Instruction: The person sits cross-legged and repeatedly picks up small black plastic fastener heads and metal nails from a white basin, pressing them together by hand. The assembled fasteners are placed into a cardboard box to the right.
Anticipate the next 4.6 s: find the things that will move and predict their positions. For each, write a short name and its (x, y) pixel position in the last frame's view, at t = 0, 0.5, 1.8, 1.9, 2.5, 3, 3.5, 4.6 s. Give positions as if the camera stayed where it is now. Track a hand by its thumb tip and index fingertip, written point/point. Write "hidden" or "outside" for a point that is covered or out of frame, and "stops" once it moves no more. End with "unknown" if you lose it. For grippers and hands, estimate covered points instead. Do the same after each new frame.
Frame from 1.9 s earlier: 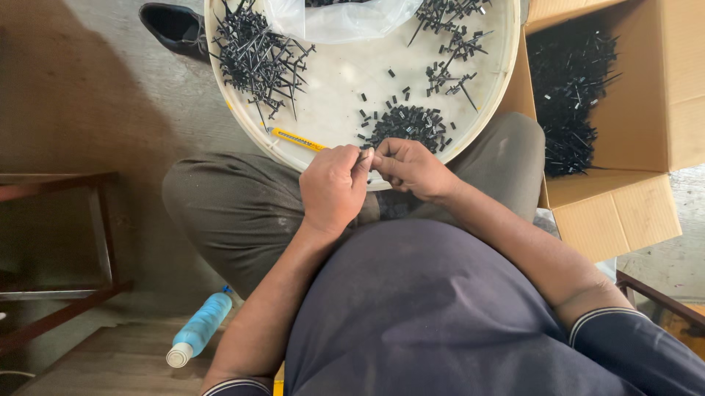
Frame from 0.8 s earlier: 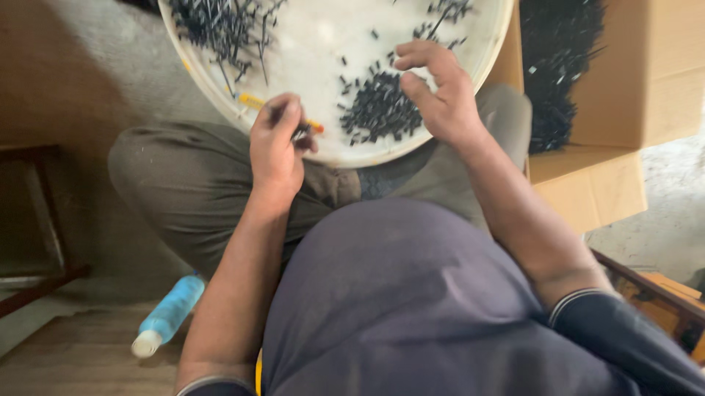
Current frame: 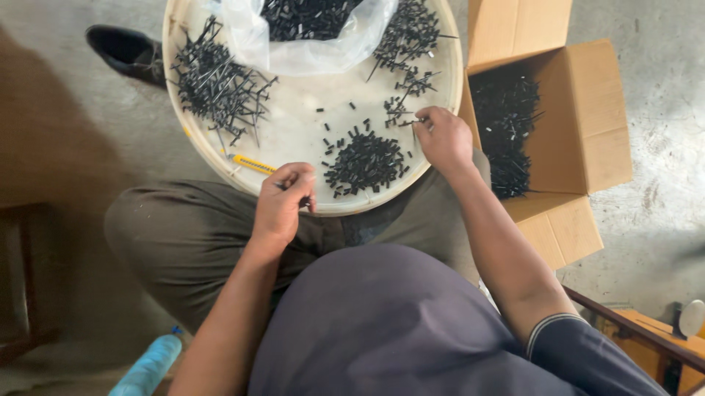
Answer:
black plastic sprue with small heads: (414, 121) (353, 174) (353, 173) (345, 177) (351, 175) (325, 169) (351, 175) (312, 177)
left hand: (310, 176)/(312, 171) (358, 184)/(353, 170) (347, 171)/(339, 176) (339, 165)/(331, 185) (347, 171)/(339, 176) (320, 157)/(319, 179) (345, 165)/(337, 178) (303, 158)/(305, 169)
right hand: (414, 126)/(418, 117) (361, 166)/(363, 170) (353, 181)/(362, 179) (354, 185)/(362, 178) (356, 177)/(363, 174) (370, 160)/(372, 163) (354, 173)/(356, 170) (366, 157)/(370, 159)

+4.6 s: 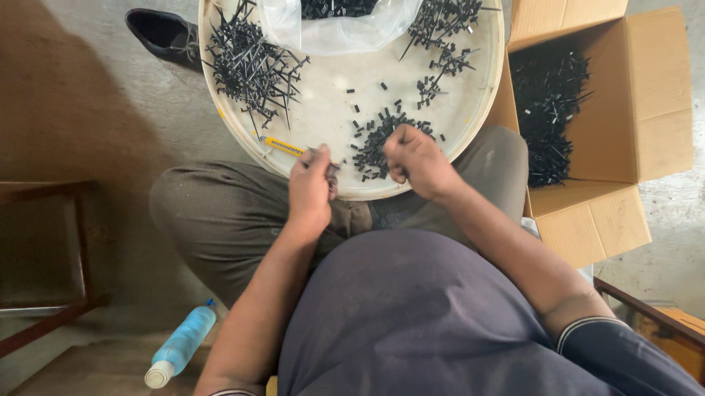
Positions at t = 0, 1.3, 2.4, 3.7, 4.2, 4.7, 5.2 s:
black plastic sprue with small heads: (329, 167) (333, 184) hidden hidden hidden hidden hidden
black plastic sprue with small heads: (431, 86) (428, 96) (364, 143) (364, 156) (365, 164) (343, 156) (350, 153)
left hand: (323, 148)/(325, 158) (334, 157)/(340, 156) (357, 149)/(353, 147) (358, 151)/(353, 149) (363, 160)/(357, 158) (339, 144)/(341, 161) (350, 145)/(342, 162)
right hand: (386, 147)/(391, 148) (426, 104)/(433, 99) (387, 140)/(380, 129) (385, 141)/(376, 146) (370, 166)/(377, 169) (375, 162)/(380, 155) (376, 159)/(373, 141)

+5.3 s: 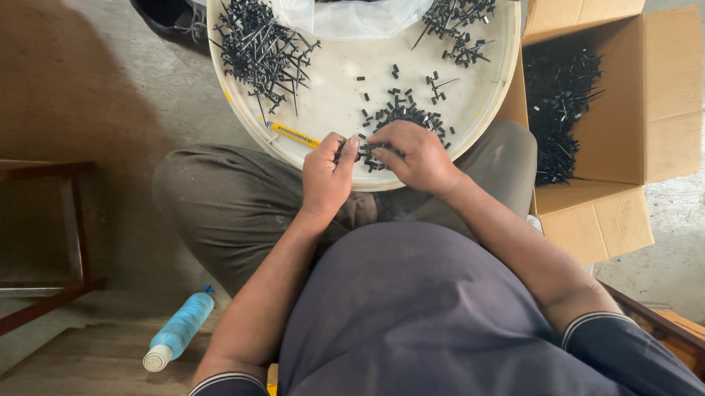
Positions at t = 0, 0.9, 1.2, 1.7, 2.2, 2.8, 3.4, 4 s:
black plastic sprue with small heads: (361, 146) (364, 153) (367, 155) (354, 157) (337, 158) (335, 173) hidden hidden
black plastic sprue with small heads: (437, 86) (437, 86) (437, 86) (437, 86) (437, 86) (432, 92) (366, 152) (366, 147)
left hand: (357, 139)/(348, 154) (363, 142)/(349, 155) (367, 146)/(356, 149) (349, 135)/(344, 158) (325, 126)/(332, 136) (333, 136)/(327, 158) (367, 144)/(363, 141) (367, 151)/(362, 149)
right hand: (376, 154)/(374, 140) (370, 163)/(374, 161) (375, 157)/(375, 167) (375, 163)/(372, 158) (379, 153)/(386, 150) (432, 107)/(442, 96) (381, 158)/(377, 151) (382, 149)/(379, 139)

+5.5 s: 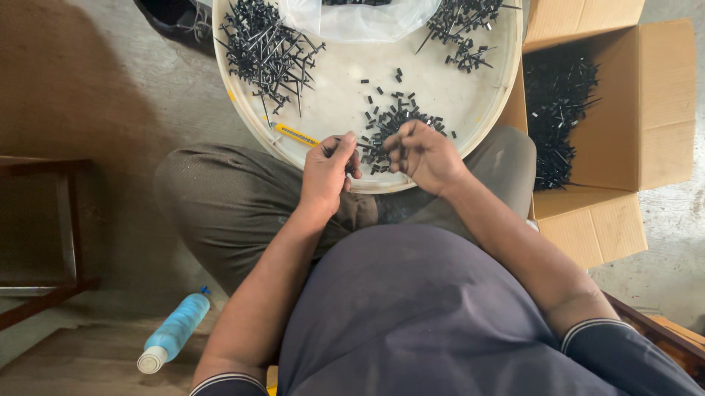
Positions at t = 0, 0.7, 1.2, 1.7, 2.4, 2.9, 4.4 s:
black plastic sprue with small heads: (355, 151) (372, 153) (375, 152) (370, 149) (328, 153) (327, 160) hidden
left hand: (350, 134)/(355, 149) (373, 149)/(368, 146) (374, 149)/(368, 149) (367, 144)/(361, 147) (313, 126)/(322, 137) (315, 131)/(325, 143) (373, 137)/(346, 105)
right hand: (407, 135)/(404, 132) (378, 158)/(382, 148) (393, 133)/(391, 148) (384, 143)/(379, 160) (417, 121)/(411, 121) (450, 110)/(439, 106) (397, 147)/(405, 127)

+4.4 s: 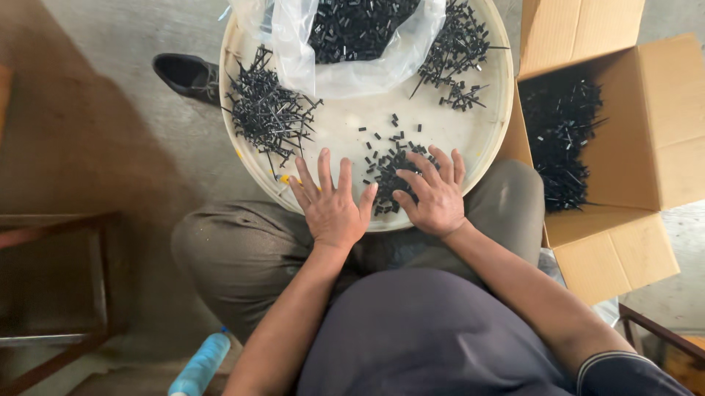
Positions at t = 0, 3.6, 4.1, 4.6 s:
white round drum with basin-like lid: (367, 90) hidden hidden (328, 150)
right hand: (396, 195)/(402, 176) (394, 254)/(407, 236) (391, 239)/(414, 245) (411, 292)/(428, 280)

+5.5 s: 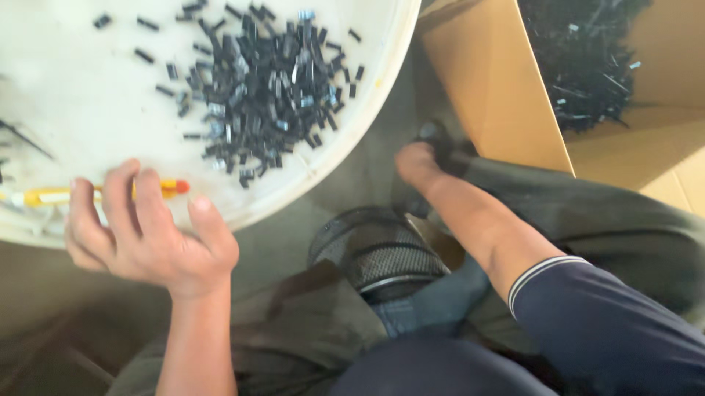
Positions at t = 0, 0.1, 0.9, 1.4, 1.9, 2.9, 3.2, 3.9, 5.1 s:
white round drum with basin-like lid: (165, 77) (174, 69) outside outside outside outside stops
black plastic sprue with small heads: hidden hidden outside outside outside outside outside (314, 93) hidden
left hand: (196, 202)/(155, 171) (197, 192)/(164, 172) (232, 214)/(182, 193) (267, 257)/(193, 217) (248, 250)/(190, 205) (251, 308)/(198, 257) (394, 241)/(354, 169) (222, 117)/(209, 100) (233, 163)/(234, 150)
right hand: (404, 168)/(404, 168) (404, 169)/(405, 170) (440, 153)/(438, 149) (357, 135)/(369, 105) (362, 193)/(358, 154) (421, 0)/outside (419, 15)/outside (325, 117)/(331, 107) (348, 99)/(336, 56)

